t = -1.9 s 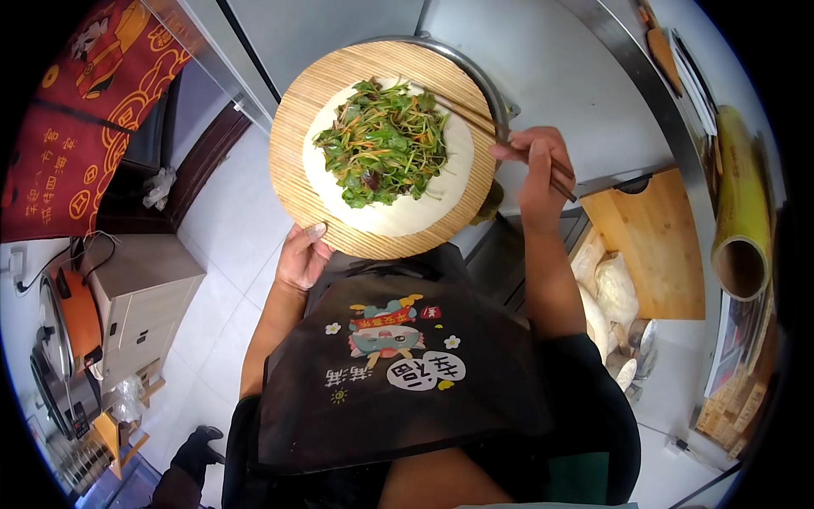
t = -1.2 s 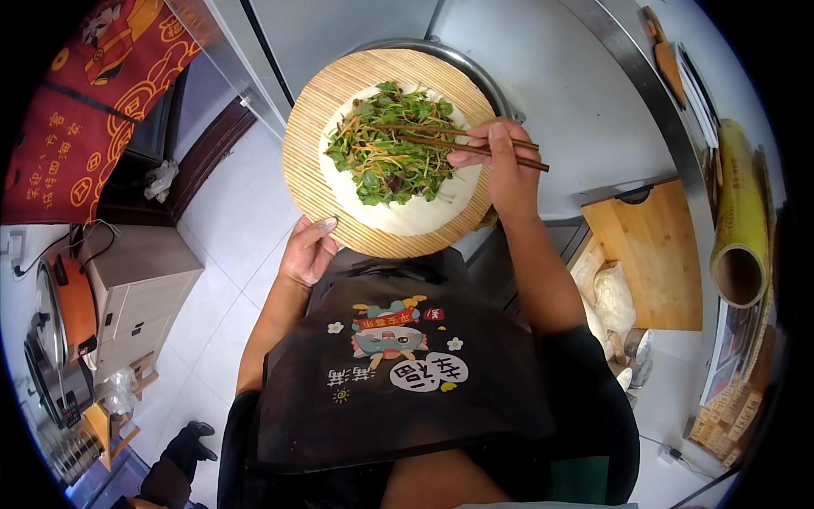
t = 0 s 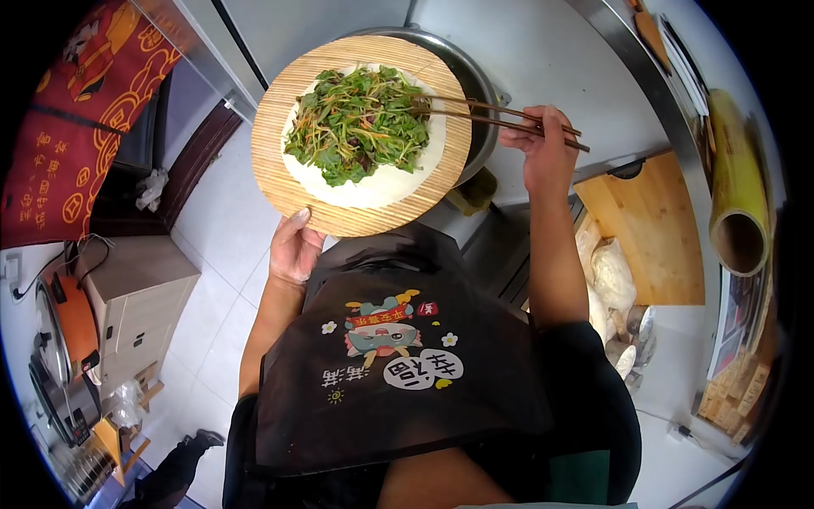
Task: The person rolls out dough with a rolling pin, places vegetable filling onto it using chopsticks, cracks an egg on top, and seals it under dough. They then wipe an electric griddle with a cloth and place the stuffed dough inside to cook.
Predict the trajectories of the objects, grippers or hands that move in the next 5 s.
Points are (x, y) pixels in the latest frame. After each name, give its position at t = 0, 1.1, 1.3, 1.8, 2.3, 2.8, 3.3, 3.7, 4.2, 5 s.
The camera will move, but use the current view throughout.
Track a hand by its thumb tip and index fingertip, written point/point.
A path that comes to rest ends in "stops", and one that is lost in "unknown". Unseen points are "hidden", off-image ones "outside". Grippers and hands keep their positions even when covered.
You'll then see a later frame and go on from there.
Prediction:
round bamboo tray: (361, 136) (354, 134) (352, 134) (352, 132) (358, 130) (356, 132) (357, 135) (364, 141) (374, 137) (380, 139)
dough round topped with vegetable filling: (362, 131) (362, 124) (360, 125) (357, 122) (360, 122) (358, 125) (364, 131) (377, 142) (387, 143) (386, 148)
pair of brown chopsticks: (504, 118) (394, 207) (399, 191) (445, 175) (482, 137) (495, 155) (462, 155) (448, 138) (455, 102) (500, 76)
left hand: (305, 211)/(312, 185) (320, 191)/(323, 166) (319, 193)/(321, 168) (312, 194)/(318, 172) (309, 200)/(315, 175) (306, 201)/(314, 178) (317, 207)/(320, 177) (325, 216)/(331, 190) (323, 226)/(328, 197) (315, 231)/(322, 198)
right hand: (552, 109)/(529, 110) (402, 227)/(393, 219) (408, 217)/(402, 209) (502, 153)/(478, 162) (527, 125)/(505, 131) (553, 146)/(531, 151) (524, 132)/(500, 143) (513, 118)/(487, 125) (513, 84)/(487, 95) (554, 68)/(530, 72)

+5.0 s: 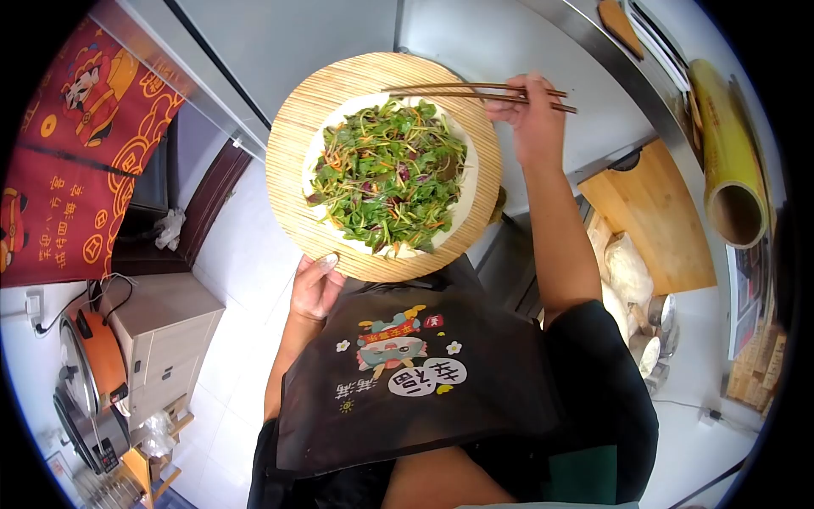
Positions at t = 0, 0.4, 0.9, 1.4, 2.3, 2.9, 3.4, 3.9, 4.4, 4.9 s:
round bamboo tray: (383, 167) (374, 163) (370, 164) (367, 162) (366, 161) (365, 161) (365, 159) (360, 160) (355, 154) (352, 153)
dough round topped with vegetable filling: (389, 174) (379, 170) (374, 170) (369, 167) (369, 166) (369, 166) (369, 162) (363, 164) (354, 156) (350, 153)
pair of brown chopsticks: (483, 93) (470, 115) (490, 99) (501, 92) (459, 78) (463, 74) (437, 92) (500, 141) (500, 135) (487, 147)
left hand: (332, 258)/(335, 228) (323, 255)/(328, 223) (319, 257)/(323, 225) (314, 254)/(319, 221) unknown
right hand: (531, 77)/(510, 83) (515, 88)/(495, 101) (544, 83)/(521, 91) (554, 81)/(527, 88) (479, 57)/(465, 70) (479, 56)/(467, 67) (440, 88)/(438, 93) (553, 123)/(527, 137) (560, 114)/(537, 123) (546, 125)/(524, 135)

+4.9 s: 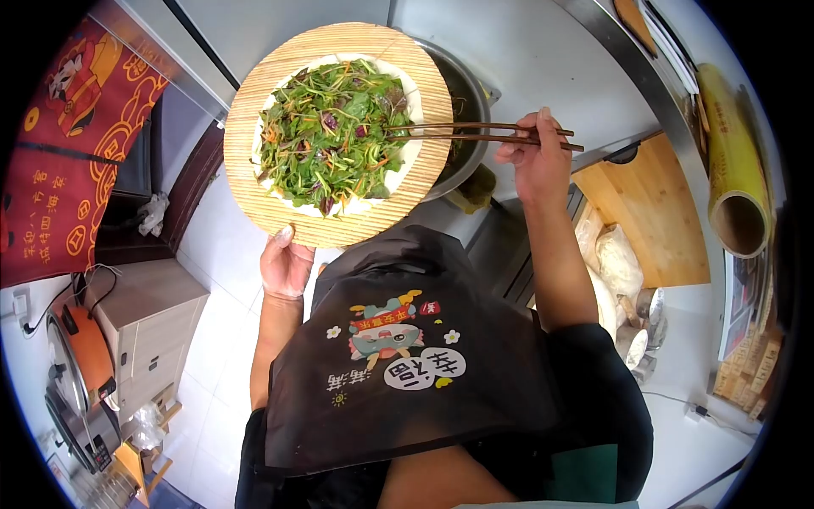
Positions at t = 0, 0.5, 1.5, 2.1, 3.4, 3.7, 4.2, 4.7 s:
round bamboo tray: (338, 135) (334, 141) (341, 150) (345, 153) (348, 157) (349, 154) stops
dough round topped with vegetable filling: (336, 135) (332, 141) (345, 156) (351, 159) (354, 163) (356, 160) (353, 155) (347, 149)
pair of brown chopsticks: (483, 132) (474, 139) (452, 108) (499, 119) (446, 109) (417, 104) (438, 107) (462, 127)
left hand: (288, 230)/(291, 198) (287, 235)/(288, 204) (294, 253)/(298, 216) (300, 256)/(301, 219) (301, 256)/(305, 219) (301, 250)/(306, 214) (302, 243)/(306, 209) (296, 235)/(301, 205)
right hand: (548, 113)/(524, 122) (542, 118)/(518, 125) (522, 94)/(501, 101) (537, 126)/(517, 131) (501, 79)/(476, 95) (475, 72)/(454, 90) (494, 83)/(475, 95) (517, 100)/(498, 111)

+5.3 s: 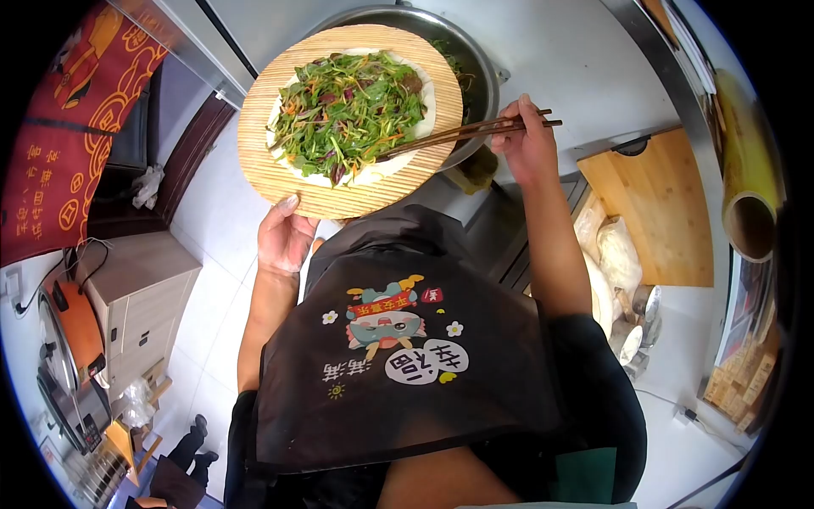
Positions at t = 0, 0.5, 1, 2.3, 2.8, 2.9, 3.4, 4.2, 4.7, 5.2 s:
round bamboo tray: (350, 122) (343, 131) (329, 135) (353, 122) (352, 118) (351, 113) (356, 111) (408, 116) (487, 308) (525, 327)
dough round topped with vegetable filling: (350, 117) (346, 123) (338, 135) (356, 128) (353, 123) (352, 120) (356, 118) (392, 115) (485, 307) (523, 332)
pair of brown chopsticks: (471, 132) (439, 142) (398, 126) (486, 81) (535, 83) (545, 82) (492, 100) hidden hidden hidden
left hand: (293, 198)/(302, 172) (294, 204)/(302, 178) (292, 216)/(296, 187) (288, 220)/(294, 183) (289, 221)/(291, 183) (288, 221)/(287, 183) (289, 216)/(292, 178) (280, 206)/(287, 164) (400, 299)/(429, 276) (483, 323)/(491, 321)
right hand: (526, 99)/(509, 113) (486, 101)/(472, 118) (452, 91)/(429, 108) (535, 67)/(511, 74) (586, 90)/(570, 89) (594, 97)/(574, 92) (509, 119)/(508, 112) (456, 182)/(469, 158) (452, 409)/(466, 414) (446, 411)/(464, 417)

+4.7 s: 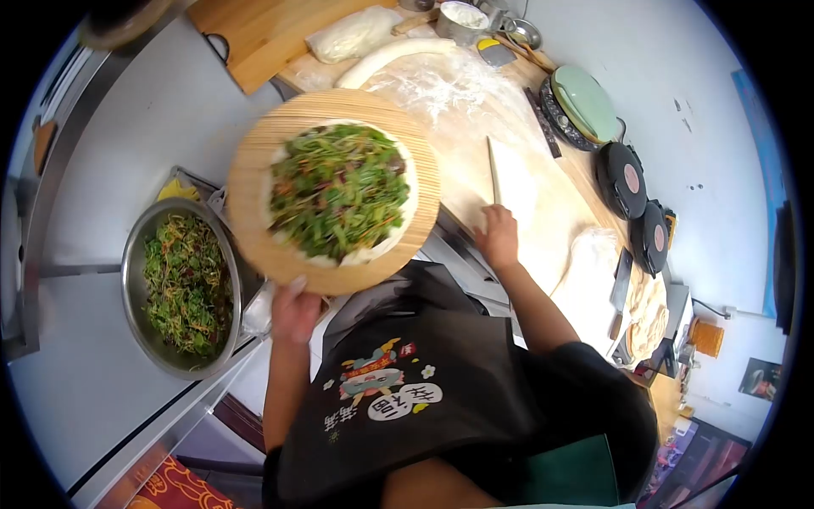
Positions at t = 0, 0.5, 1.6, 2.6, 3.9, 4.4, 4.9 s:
round bamboo tray: (334, 192) (406, 137) (409, 127) stops
dough round topped with vegetable filling: (338, 192) (413, 139) (418, 123) stops
brown egg: hidden hidden hidden (306, 111) (415, 90) (418, 100) (423, 102)
left hand: (304, 282)/(295, 250) (389, 185)/(391, 175) unknown
right hand: (479, 225)/(485, 209) (495, 228)/(508, 208) (454, 189)/(451, 171) (440, 191)/(436, 177) (423, 101)/(417, 82) (423, 109)/(422, 95) (429, 111)/(427, 94)

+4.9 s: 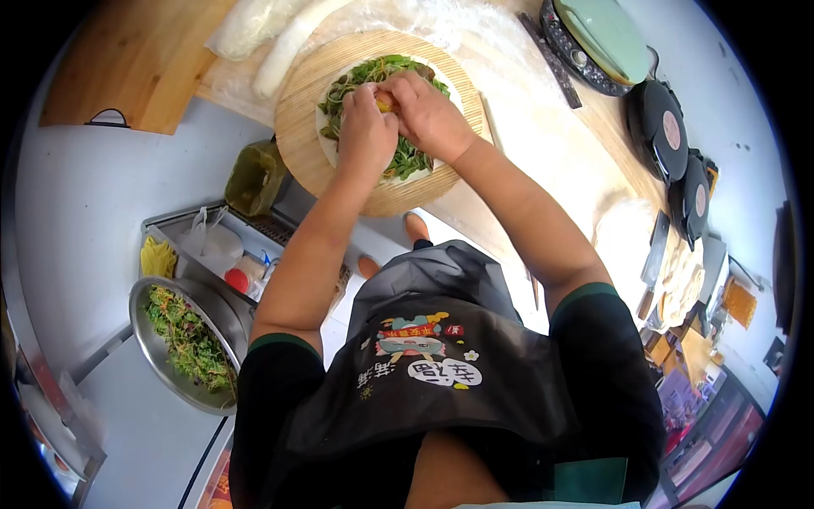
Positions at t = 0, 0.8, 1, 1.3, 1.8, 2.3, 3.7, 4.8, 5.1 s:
round bamboo tray: (379, 123) (379, 123) (379, 123) (379, 123) (382, 124) (436, 161) stops
dough round topped with vegetable filling: (387, 120) (387, 120) (387, 120) (387, 120) (393, 120) (450, 162) (475, 165) hidden hidden
brown egg: (384, 99) (363, 96) (268, 139) hidden hidden hidden hidden hidden hidden
plain white dough sheet: (514, 143) (514, 143) (514, 143) (514, 143) (531, 153) (518, 148) (454, 171) (463, 158) (468, 158)
long tapered wooden rolling pin: (509, 197) (509, 197) (509, 197) (509, 197) (539, 204) (557, 217) (508, 182) (551, 159) (557, 162)
left hand: (390, 112)/(376, 87) (374, 101)/(379, 75) (257, 139)/(261, 118) (195, 178)/(192, 184) (322, 180)/(320, 161) (393, 229)/(388, 208) (489, 171)/(469, 117) (509, 163)/(513, 124) (512, 182)/(521, 142)
right hand: (396, 112)/(386, 88) (387, 118)/(357, 82) (434, 152)/(438, 106) (536, 263)/(555, 257) (555, 258)/(545, 258) (580, 308)/(577, 300) (542, 249)/(553, 235) (567, 213)/(575, 202) (573, 217)/(582, 204)

